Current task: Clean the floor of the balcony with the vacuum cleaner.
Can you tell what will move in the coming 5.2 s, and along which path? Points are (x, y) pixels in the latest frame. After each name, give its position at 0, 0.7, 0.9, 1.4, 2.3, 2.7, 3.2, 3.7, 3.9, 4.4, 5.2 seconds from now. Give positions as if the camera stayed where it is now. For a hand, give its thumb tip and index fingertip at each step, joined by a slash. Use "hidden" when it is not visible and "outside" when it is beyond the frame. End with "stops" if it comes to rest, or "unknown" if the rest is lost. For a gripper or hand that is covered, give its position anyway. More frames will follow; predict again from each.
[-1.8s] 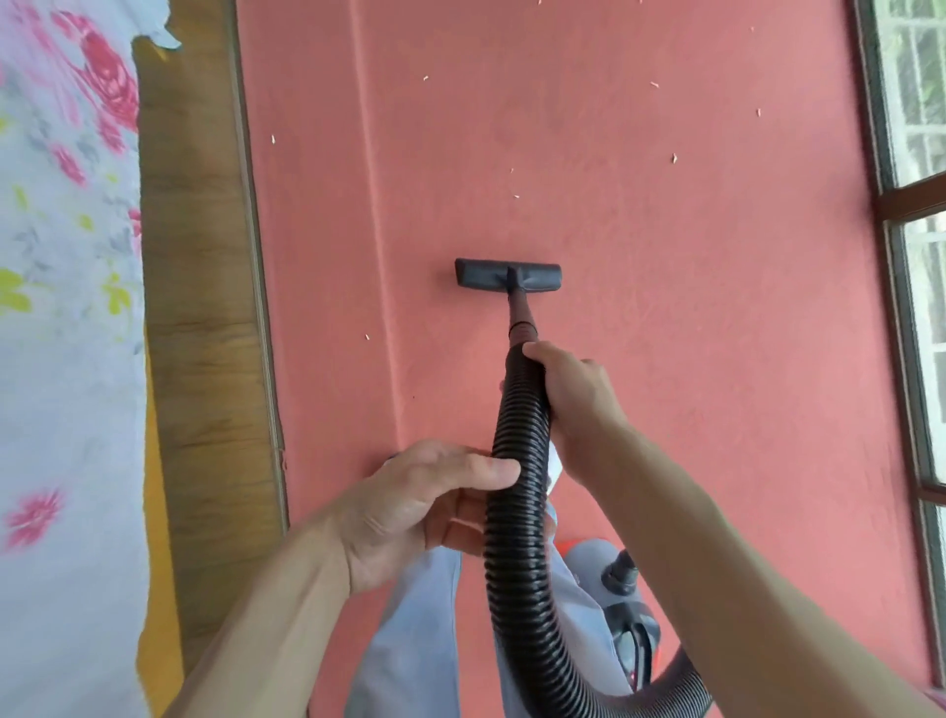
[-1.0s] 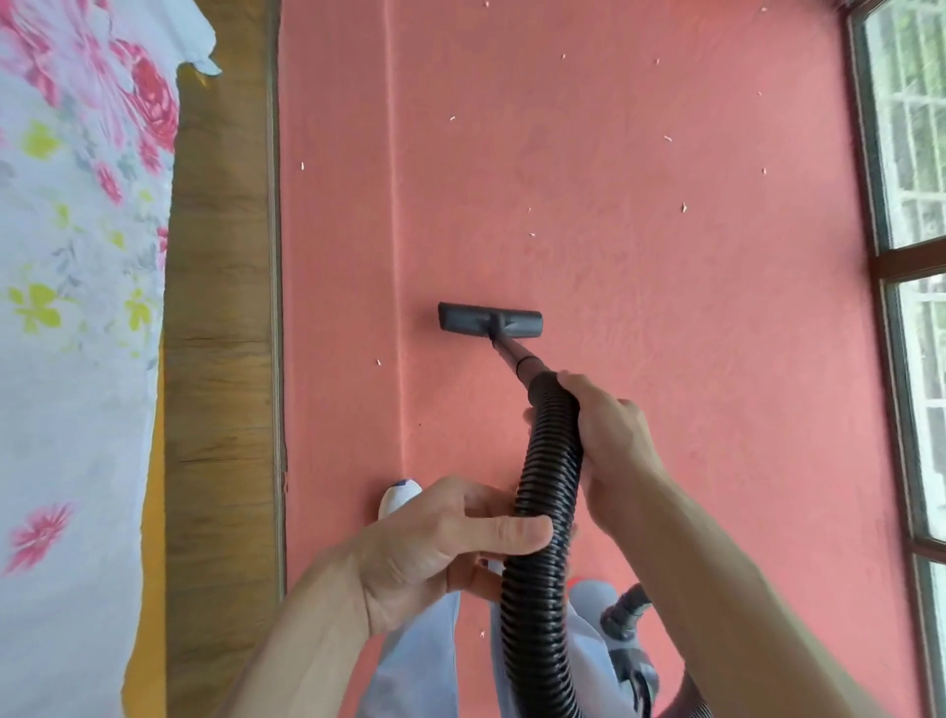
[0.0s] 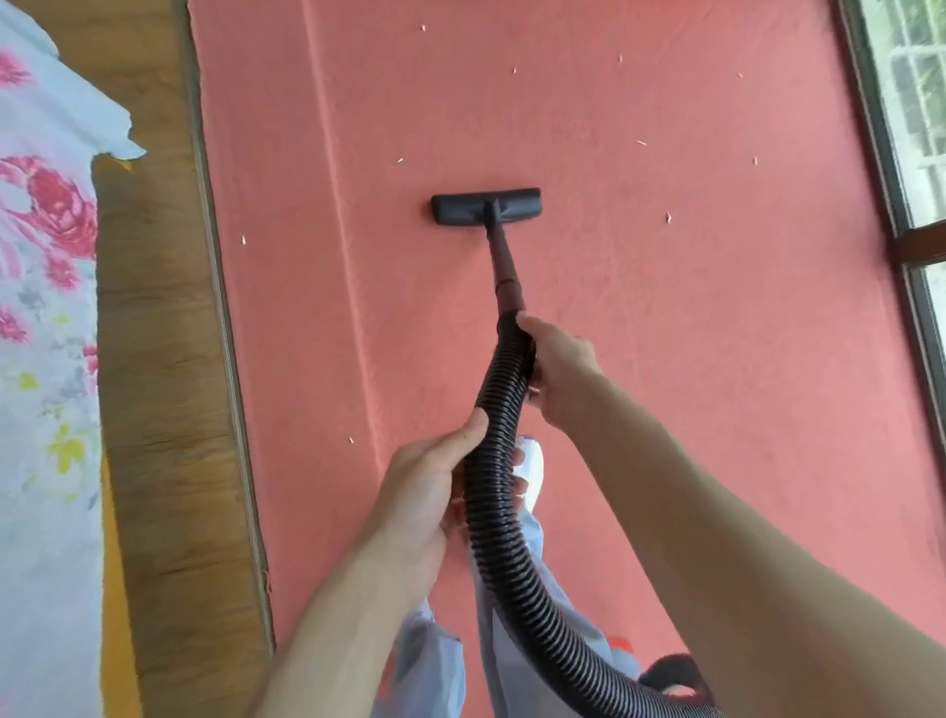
red and gray vacuum cleaner with black hose and nozzle: (501, 400) (679, 269) (763, 201) (719, 241) (682, 217) (784, 225) outside hidden hidden outside outside
left hand: (498, 416)/(526, 446) (713, 254)/(711, 297) (813, 187)/(803, 235) (770, 180)/(773, 230) (713, 199)/(707, 223) (860, 179)/(844, 217) outside unknown
right hand: (510, 313)/(511, 336) (679, 191)/(654, 210) (763, 133)/(726, 147) (739, 213)/(720, 231) (705, 173)/(676, 199) (772, 189)/(739, 208) outside unknown

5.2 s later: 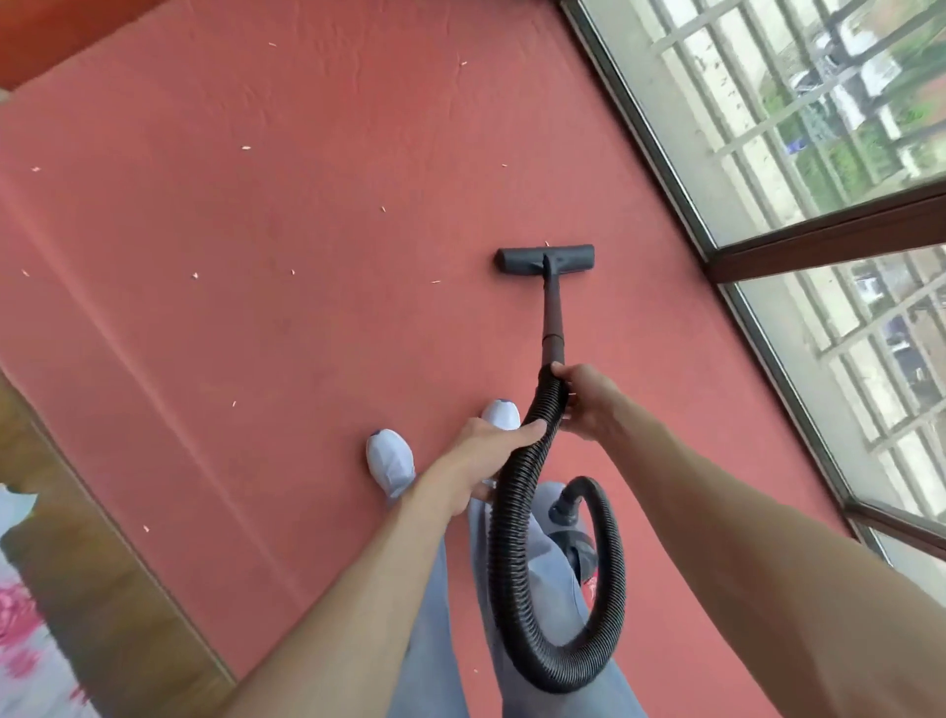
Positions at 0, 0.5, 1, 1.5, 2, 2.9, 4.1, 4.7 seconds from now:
red and gray vacuum cleaner with black hose and nozzle: (529, 452) (551, 419) (502, 450) (428, 456) (376, 436) (441, 236) outside outside
left hand: (550, 424)/(533, 452) (574, 392)/(568, 423) (514, 430)/(513, 461) (419, 433)/(433, 459) (359, 449)/(381, 472) (443, 278)/(408, 299) outside outside/(518, 32)
right hand: (544, 372)/(543, 382) (567, 333)/(565, 348) (507, 353)/(520, 359) (418, 357)/(435, 369) (371, 373)/(388, 388) (415, 82)/(411, 129) outside outside

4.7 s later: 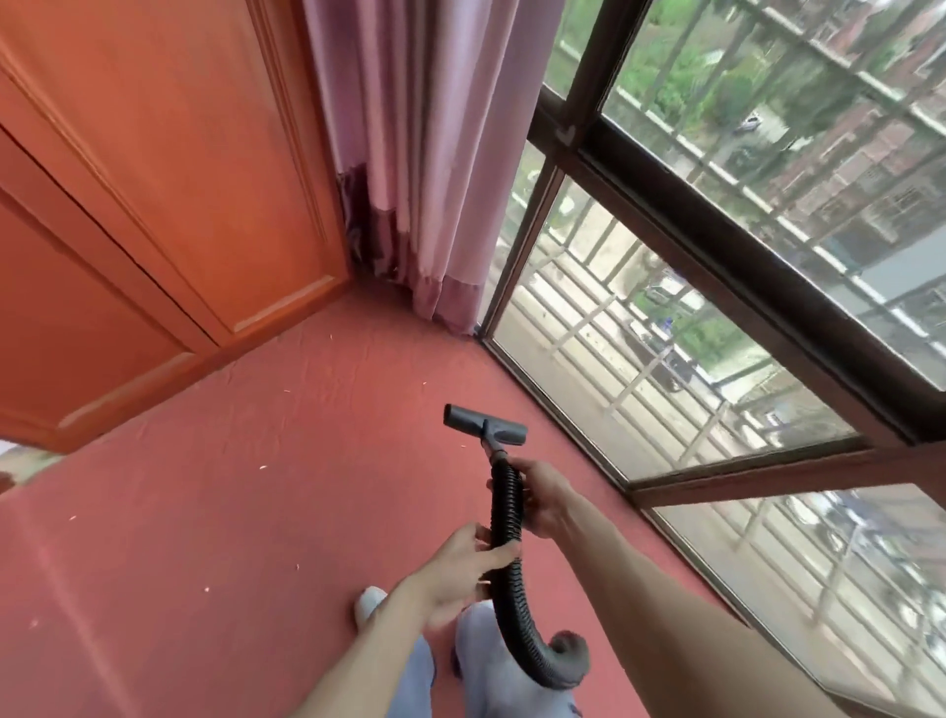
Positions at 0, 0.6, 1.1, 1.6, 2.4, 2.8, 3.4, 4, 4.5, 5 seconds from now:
red and gray vacuum cleaner with black hose and nozzle: (507, 526) (472, 523) (447, 534) (444, 538) (439, 477) (429, 471) (432, 462) (390, 480) (375, 461) (385, 424)
left hand: (524, 552)/(505, 549) (466, 513)/(480, 537) (440, 517)/(455, 537) (436, 515)/(449, 533) (435, 476)/(441, 483) (427, 472)/(436, 482) (431, 461)/(431, 466) (388, 483)/(397, 487) (371, 467)/(379, 471) (385, 430)/(385, 437)
right hand: (500, 462)/(492, 476) (469, 477)/(469, 488) (445, 487)/(452, 500) (442, 487)/(447, 500) (430, 436)/(434, 452) (424, 434)/(429, 449) (421, 427)/(427, 442) (376, 446)/(385, 460) (359, 426)/(362, 445) (368, 388)/(369, 406)

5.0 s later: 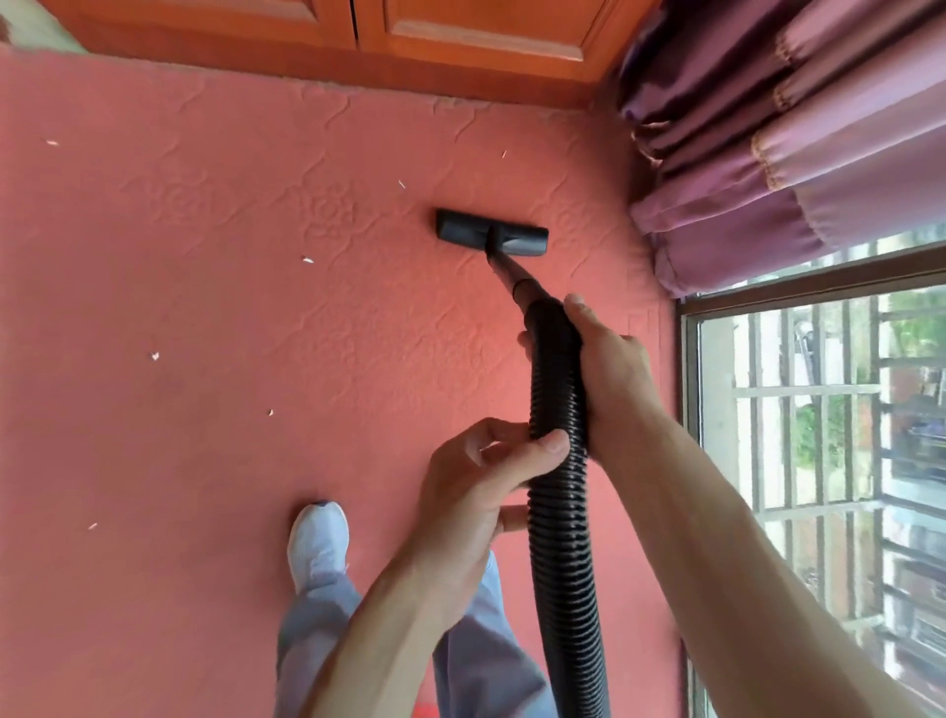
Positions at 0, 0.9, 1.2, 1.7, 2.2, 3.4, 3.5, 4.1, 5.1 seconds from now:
red and gray vacuum cleaner with black hose and nozzle: (557, 415) (543, 321) (573, 359) (504, 357) (406, 413) (350, 481) (355, 490) (254, 548) (204, 614)
left hand: (563, 448)/(548, 457) (564, 330)/(559, 342) (606, 394)/(569, 386) (541, 386)/(513, 377) (406, 469)/(402, 452) (320, 560)/(351, 518) (319, 572)/(360, 525) (210, 651)/(268, 567) outside/(221, 671)
right hand: (566, 300)/(539, 337) (537, 237)/(513, 268) (567, 258)/(535, 292) (500, 258)/(471, 290) (391, 305)/(394, 340) (338, 362)/(353, 392) (347, 371)/(355, 398) (246, 419)/(251, 441) (182, 497)/(215, 504)

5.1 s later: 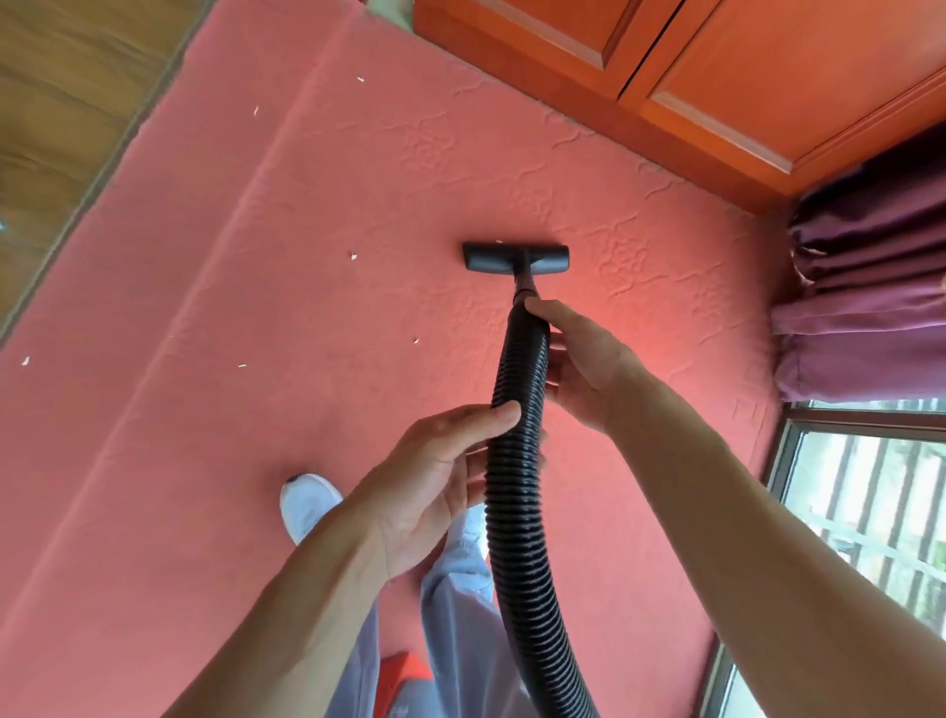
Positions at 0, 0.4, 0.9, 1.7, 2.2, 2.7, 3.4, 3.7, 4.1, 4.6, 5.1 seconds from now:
red and gray vacuum cleaner with black hose and nozzle: (520, 388) (454, 418) (332, 459) (297, 485) (316, 504) (309, 438) (291, 442) (249, 582) outside hidden hidden
left hand: (528, 421)/(531, 428) (420, 452)/(447, 449) (283, 491)/(317, 499) (213, 534)/(284, 514) (227, 574)/(307, 540) (236, 499)/(313, 481) (239, 486)/(285, 499) (127, 702)/(213, 669) unknown
right hand: (521, 307)/(515, 331) (459, 314)/(469, 341) (361, 371)/(384, 397) (317, 380)/(352, 397) (328, 384)/(349, 412) (315, 326)/(323, 363) (298, 355)/(308, 375) (296, 431)/(302, 459) (341, 556)/(279, 629) unknown

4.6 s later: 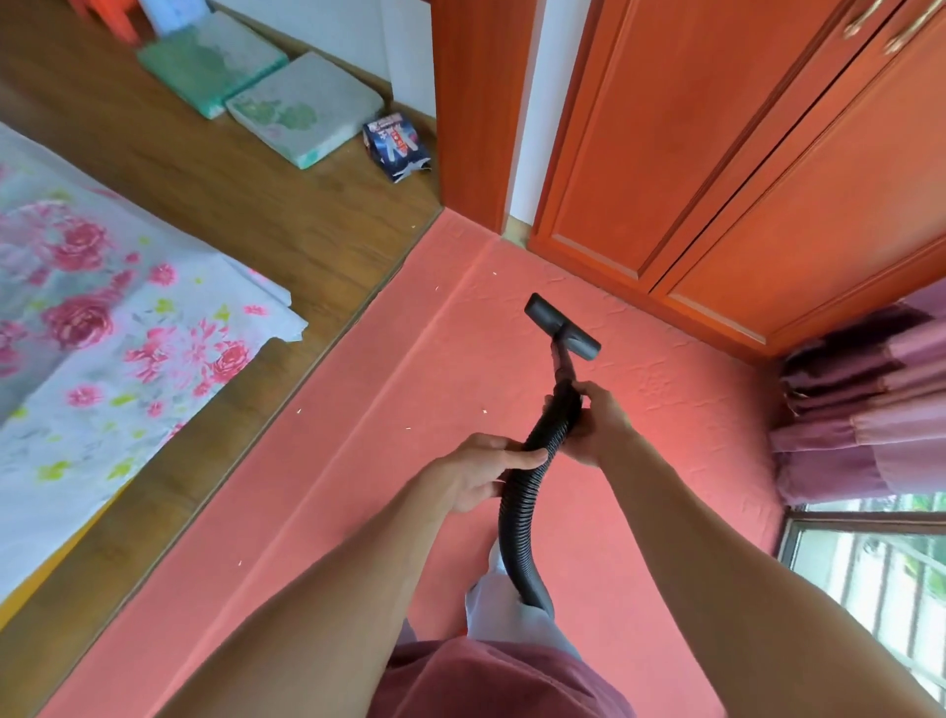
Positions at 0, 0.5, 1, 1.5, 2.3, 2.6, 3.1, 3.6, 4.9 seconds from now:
red and gray vacuum cleaner with black hose and nozzle: (534, 452) (412, 510) (355, 520) (311, 512) (258, 503) (276, 478) (277, 484) (272, 496) (366, 498)
left hand: (549, 461)/(542, 465) (408, 500)/(418, 503) (337, 534)/(349, 537) (292, 523)/(299, 530) (245, 494)/(251, 514) (252, 477)/(261, 494) (257, 482)/(266, 503) (253, 496)/(268, 516) (353, 489)/(361, 510)
right hand: (569, 386)/(554, 397) (454, 425)/(438, 435) (394, 455)/(387, 462) (342, 451)/(342, 458) (285, 464)/(295, 480) (304, 446)/(299, 459) (296, 448)/(307, 465) (288, 453)/(299, 471) (395, 460)/(397, 476)

